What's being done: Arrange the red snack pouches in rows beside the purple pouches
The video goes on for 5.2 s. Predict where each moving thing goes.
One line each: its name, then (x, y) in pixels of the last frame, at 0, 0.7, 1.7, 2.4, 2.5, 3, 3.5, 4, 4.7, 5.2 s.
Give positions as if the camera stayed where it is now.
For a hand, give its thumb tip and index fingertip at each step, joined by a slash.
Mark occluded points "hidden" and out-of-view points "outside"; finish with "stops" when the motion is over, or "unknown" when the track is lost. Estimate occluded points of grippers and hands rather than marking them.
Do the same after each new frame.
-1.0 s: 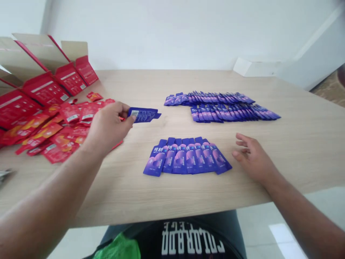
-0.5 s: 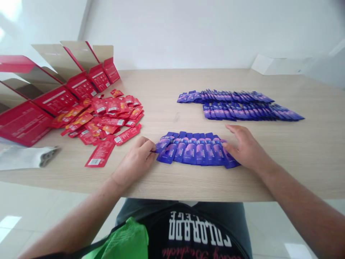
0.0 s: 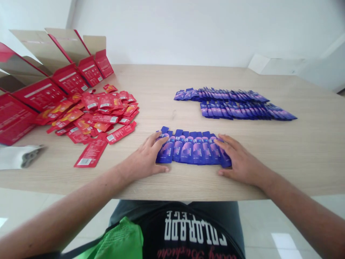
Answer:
purple snack pouch: (163, 137) (165, 120) (172, 106) (172, 107) (172, 107) (173, 108) (175, 109) (172, 107) (167, 109) (166, 108)
bunch of purple snack pouches: (193, 148) (177, 129) (180, 110) (183, 110) stops
left hand: (168, 168)/(169, 140) (172, 139)/(170, 118) (180, 119)/(177, 103) (178, 119)/(177, 104) (179, 120)/(177, 104) (180, 118)/(178, 103) (182, 120)/(180, 103) (179, 117)/(173, 102) (170, 116)/(171, 106) (170, 115)/(170, 106)
right hand: (216, 173)/(215, 141) (179, 147)/(180, 122) (181, 117)/(181, 104) (191, 128)/(190, 123) (191, 127)/(190, 122) (190, 127)/(189, 121) (192, 127)/(189, 120) stops

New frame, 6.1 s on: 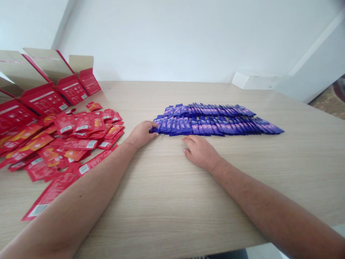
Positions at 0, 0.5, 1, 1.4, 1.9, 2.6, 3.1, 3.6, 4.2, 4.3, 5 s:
red snack pouch: (97, 161) (97, 161) (97, 161) (97, 161) (97, 161) (90, 169) (113, 175) (159, 181) (184, 164) (186, 168) (181, 182)
red snack pouch: (51, 194) (51, 194) (51, 194) (51, 194) (51, 194) (62, 190) (79, 193) (121, 186) (140, 182) (140, 183) (146, 176)
left hand: (157, 134)/(158, 127) (156, 134)/(156, 127) (155, 135)/(155, 127) (143, 143)/(151, 137) (84, 198)/(99, 187) (70, 200)/(61, 189) (78, 209)/(75, 188) (124, 195)/(119, 178) (142, 200)/(139, 175) (143, 200)/(140, 174) (136, 191)/(143, 168)
right hand: (186, 149)/(182, 141) (186, 149)/(182, 141) (186, 150)/(182, 141) (187, 150)/(187, 150) (182, 169)/(191, 174) (99, 182)/(92, 167) (101, 192)/(108, 177) (157, 190)/(151, 179) (183, 158)/(183, 155) (183, 159)/(183, 156) (178, 182)/(175, 165)

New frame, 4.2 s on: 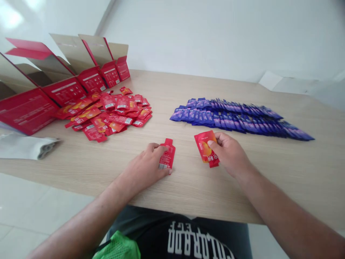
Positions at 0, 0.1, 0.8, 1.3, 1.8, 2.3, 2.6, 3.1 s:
red snack pouch: (207, 147) (208, 151) (202, 162) (213, 165) (211, 164) (213, 164) (224, 163) (242, 165)
red snack pouch: (167, 155) (167, 156) (173, 151) (181, 159) (185, 160) (199, 160) (212, 161) (230, 161)
left hand: (168, 169)/(166, 150) (169, 169)/(167, 150) (165, 161)/(171, 145) (176, 178)/(182, 160) (178, 173)/(184, 161) (196, 173)/(199, 158) (210, 176)/(210, 161) (232, 177)/(227, 165)
right hand: (207, 142)/(206, 140) (207, 143)/(206, 141) (199, 162)/(197, 148) (220, 166)/(210, 155) (215, 178)/(209, 159) (215, 183)/(209, 159) (224, 179)/(218, 157) (240, 179)/(235, 162)

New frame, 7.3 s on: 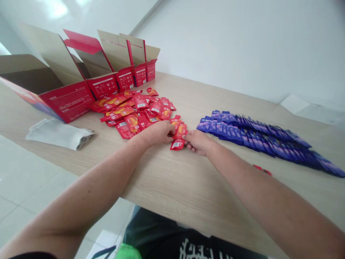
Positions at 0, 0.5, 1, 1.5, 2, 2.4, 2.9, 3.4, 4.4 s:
red snack pouch: (266, 172) (266, 172) (266, 172) (266, 172) (269, 187) (265, 183) (265, 182) (265, 180) (265, 178)
red snack pouch: (258, 168) (258, 168) (258, 168) (258, 168) (260, 182) (263, 180) (262, 179) (261, 176) (262, 176)
red snack pouch: (178, 142) (223, 186) (240, 193) (241, 185) (251, 181) (255, 180) (254, 177) (252, 171) (253, 172)
red snack pouch: (178, 129) (223, 166) (234, 176) (224, 167) stops
left hand: (172, 138)/(173, 136) (214, 179)/(219, 164) (227, 186)/(235, 166) (241, 205)/(244, 181) (247, 196)/(255, 184) (250, 195)/(258, 182) (254, 195)/(259, 182) (249, 180)/(245, 180) (253, 185)/(252, 169)
right hand: (181, 136)/(182, 139) (227, 177)/(232, 183) (245, 189)/(245, 190) (292, 181)/(284, 173) (272, 203)/(266, 180) (270, 196)/(266, 178) (269, 196)/(266, 179) (272, 194)/(266, 179) (268, 192)/(271, 172)

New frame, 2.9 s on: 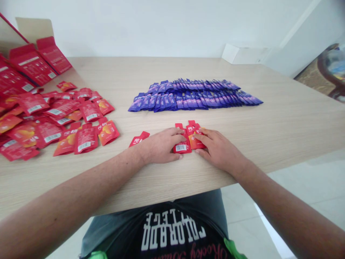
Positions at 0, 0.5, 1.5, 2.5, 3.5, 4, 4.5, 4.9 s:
red snack pouch: (194, 137) (194, 135) (196, 134) (199, 134) (197, 134) (199, 132) stops
red snack pouch: (181, 140) (178, 135) (183, 134) (190, 134) (190, 136) (191, 134) (193, 132) (193, 131)
left hand: (181, 155)/(186, 142) (175, 144)/(175, 146) (183, 146)/(183, 132) (196, 150)/(188, 125) (194, 153)/(182, 125) (197, 150)/(188, 127) (199, 148)/(189, 122) (195, 143)/(190, 123)
right hand: (196, 150)/(195, 135) (198, 146)/(195, 135) (197, 146)/(199, 127) (202, 157)/(196, 124) (201, 161)/(193, 125) (202, 149)/(195, 124) (203, 150)/(197, 125) (203, 147)/(198, 124)

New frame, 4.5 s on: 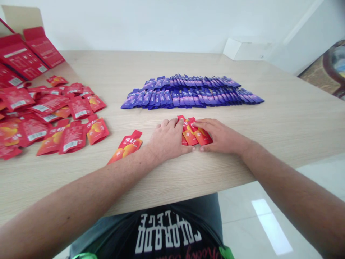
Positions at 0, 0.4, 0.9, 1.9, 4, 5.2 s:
red snack pouch: (196, 131) (197, 131) (194, 131) (187, 134) stops
red snack pouch: (188, 132) (188, 131) (183, 133) (178, 135) stops
red snack pouch: (126, 148) (126, 148) (126, 148) (128, 152) (168, 135) (168, 135)
red snack pouch: (97, 130) (97, 130) (97, 130) (97, 130) (93, 135) (155, 136)
red snack pouch: (73, 137) (73, 137) (73, 137) (73, 137) (65, 139) (106, 150)
left hand: (194, 149)/(184, 121) (190, 144)/(185, 122) (183, 146)/(183, 133) (129, 159)/(129, 138) (76, 153)/(84, 142) (149, 148)/(154, 145)
right hand: (198, 152)/(193, 124) (198, 148)/(194, 124) (195, 145)/(191, 129) (211, 147)/(216, 125) (102, 131)/(102, 121) (226, 133)/(228, 124)

